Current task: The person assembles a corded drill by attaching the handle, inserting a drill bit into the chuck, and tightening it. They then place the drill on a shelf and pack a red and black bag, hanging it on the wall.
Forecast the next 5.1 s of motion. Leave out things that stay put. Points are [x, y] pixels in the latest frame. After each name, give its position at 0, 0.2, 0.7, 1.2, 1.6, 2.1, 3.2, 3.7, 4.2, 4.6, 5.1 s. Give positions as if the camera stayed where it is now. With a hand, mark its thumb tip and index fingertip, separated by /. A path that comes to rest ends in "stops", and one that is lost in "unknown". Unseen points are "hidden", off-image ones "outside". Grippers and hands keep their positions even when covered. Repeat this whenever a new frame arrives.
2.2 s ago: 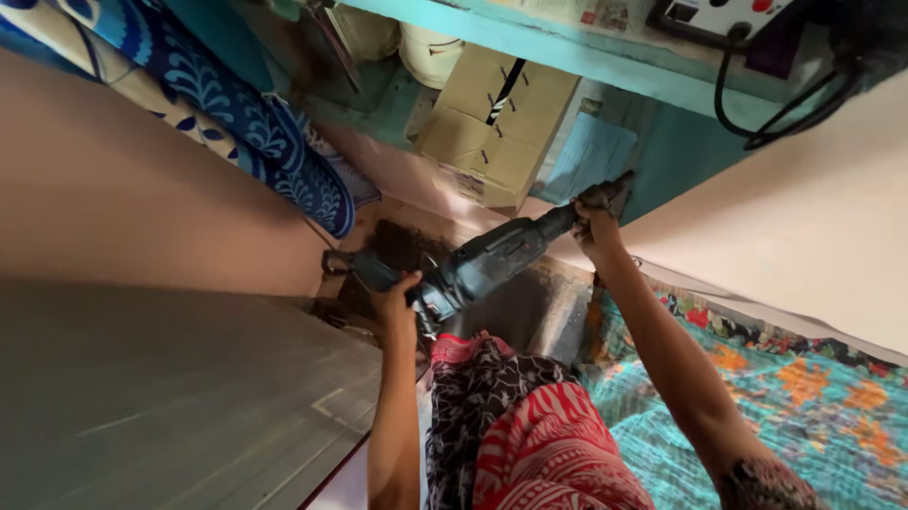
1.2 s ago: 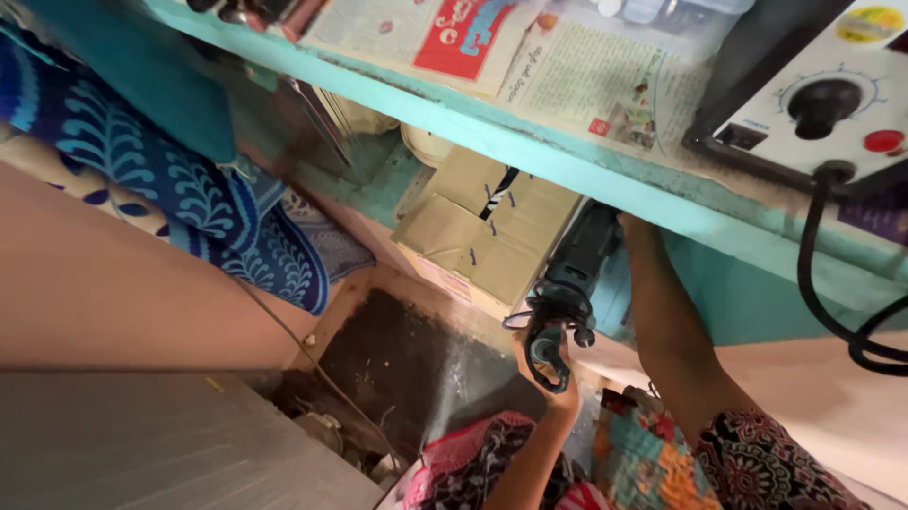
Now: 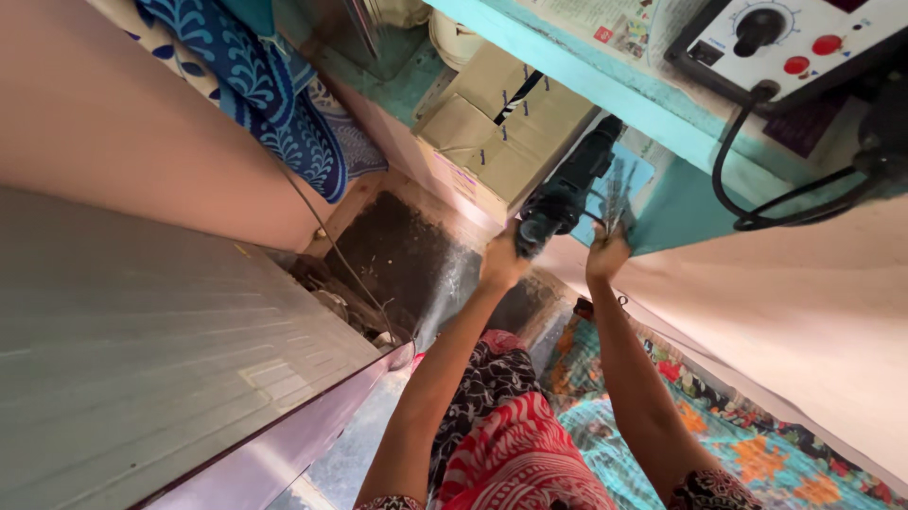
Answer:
black corded drill: [566, 191] [569, 197] [570, 198] [553, 145] stops
bunch of metal drill bits: [614, 198] [615, 199] [628, 191] [589, 171] [556, 158] [522, 134] outside outside outside outside outside
left hand: [541, 242]/[521, 225] [539, 242]/[519, 232] [537, 257]/[518, 235] [527, 225]/[521, 204] [540, 224]/[519, 200] [500, 191]/[492, 176] [451, 0]/[454, 7] outside outside outside outside
right hand: [591, 221]/[599, 221] [595, 213]/[605, 216] [608, 202]/[611, 200] [579, 181]/[578, 170] [543, 170]/[541, 147] [506, 141]/[501, 135] outside outside outside outside outside

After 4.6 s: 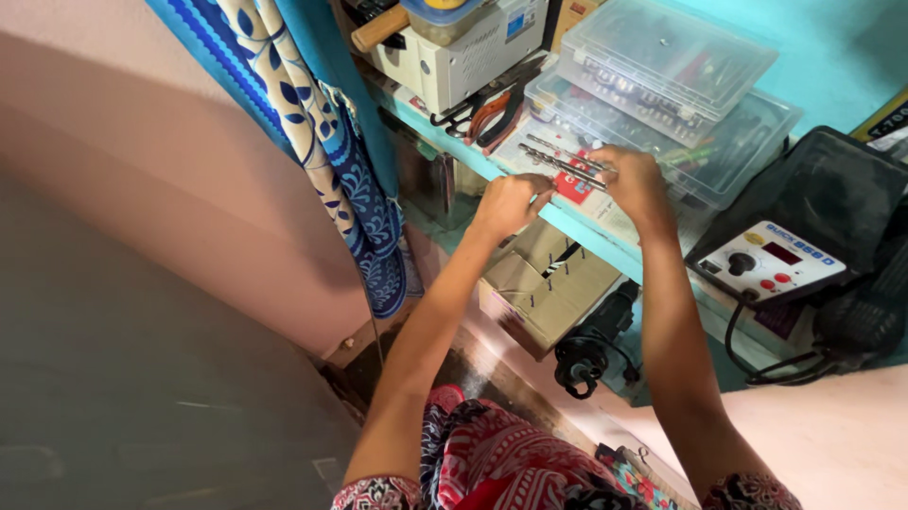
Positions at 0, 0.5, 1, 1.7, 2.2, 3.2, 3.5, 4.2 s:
bunch of metal drill bits: [563, 162] [582, 163] [580, 162] [577, 159] [579, 161] [563, 167] stops
left hand: [550, 193]/[551, 188] [548, 177]/[531, 120] [536, 157]/[538, 120] [545, 156]/[535, 124] [545, 157]/[540, 128] [558, 177]/[559, 140] [557, 175]/[558, 138] [618, 187]/[609, 131]
right hand: [607, 176]/[596, 155] [613, 186]/[610, 157] [606, 192]/[605, 162] [601, 189]/[601, 168] [595, 186]/[601, 170] [568, 200]/[582, 160] [569, 198]/[589, 158] [660, 212]/[682, 165]

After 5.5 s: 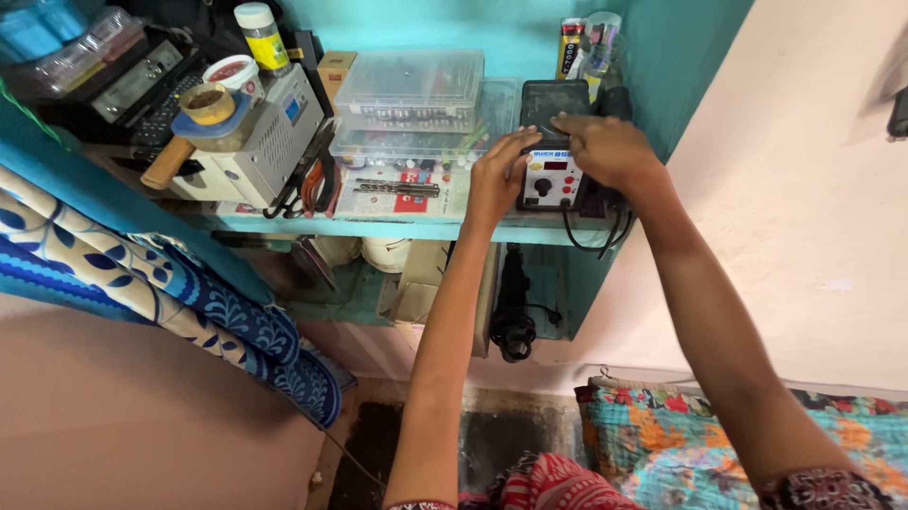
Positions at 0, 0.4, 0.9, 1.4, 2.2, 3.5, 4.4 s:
left hand: [525, 157]/[537, 133] [525, 155]/[538, 130] [526, 154]/[536, 129] [524, 152]/[536, 129] [529, 152]/[542, 129] [562, 137]/[552, 116] [564, 141]/[546, 119]
right hand: [579, 143]/[561, 119] [575, 89]/[561, 78] [572, 72]/[563, 74] [536, 98]/[521, 88] [572, 144]/[553, 126] [581, 143]/[577, 114] [575, 151]/[575, 114]

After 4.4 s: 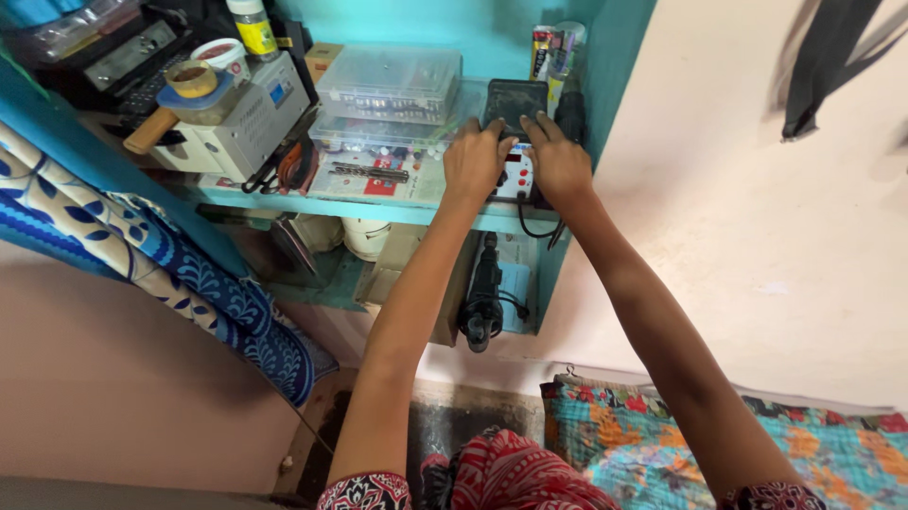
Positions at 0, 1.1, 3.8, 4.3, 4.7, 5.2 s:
red and black zip bag: hidden outside outside outside [887, 4] [564, 48]
left hand: [514, 144]/[499, 123] [904, 321]/outside unknown
right hand: [525, 154]/[524, 119] [897, 302]/outside unknown

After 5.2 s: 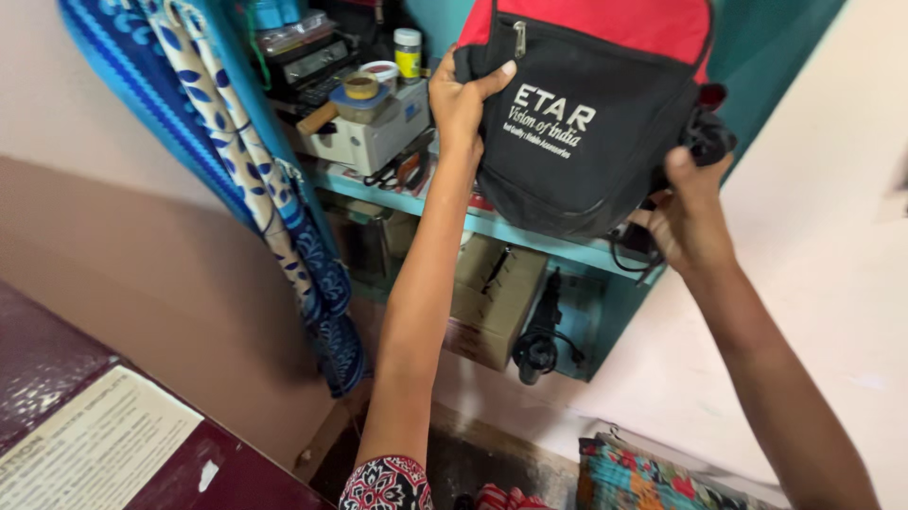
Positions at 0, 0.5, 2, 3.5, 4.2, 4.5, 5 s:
red and black zip bag: [585, 99] [491, 122] [468, 191] [485, 201] [447, 221] [452, 205] [453, 216]
left hand: [510, 72]/[489, 49] [432, 104]/[409, 56] [380, 133]/[372, 120] [404, 33]/[407, 14] [390, 159]/[387, 122] [411, 169]/[402, 126] [419, 202]/[407, 179]
right hand: [681, 154]/[695, 122] [533, 171]/[566, 123] [534, 186]/[550, 139] [537, 184]/[547, 148] [490, 165]/[511, 142] [487, 155]/[505, 129] [494, 150]/[516, 121]

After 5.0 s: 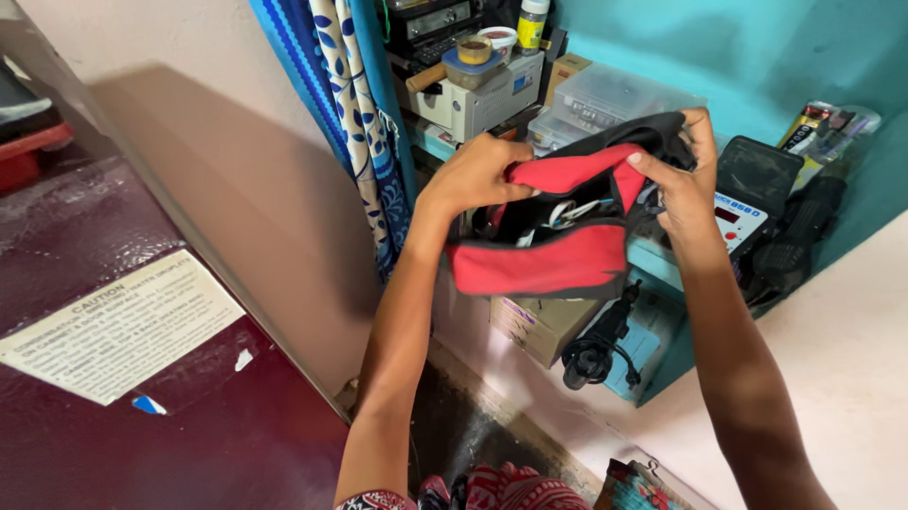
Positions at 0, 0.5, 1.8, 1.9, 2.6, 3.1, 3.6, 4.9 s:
red and black zip bag: [560, 220] [544, 254] [571, 253] [576, 256] [606, 326] [727, 416] outside outside
left hand: [528, 196]/[521, 168] [541, 180]/[523, 167] [596, 181]/[563, 176] [606, 185]/[575, 179] [649, 237]/[645, 230] [801, 402]/[778, 354] outside outside
right hand: [630, 156]/[667, 125] [592, 199]/[600, 157] [588, 245]/[594, 232] [595, 244]/[603, 236] [650, 241]/[661, 246] [854, 367]/[851, 382] outside outside

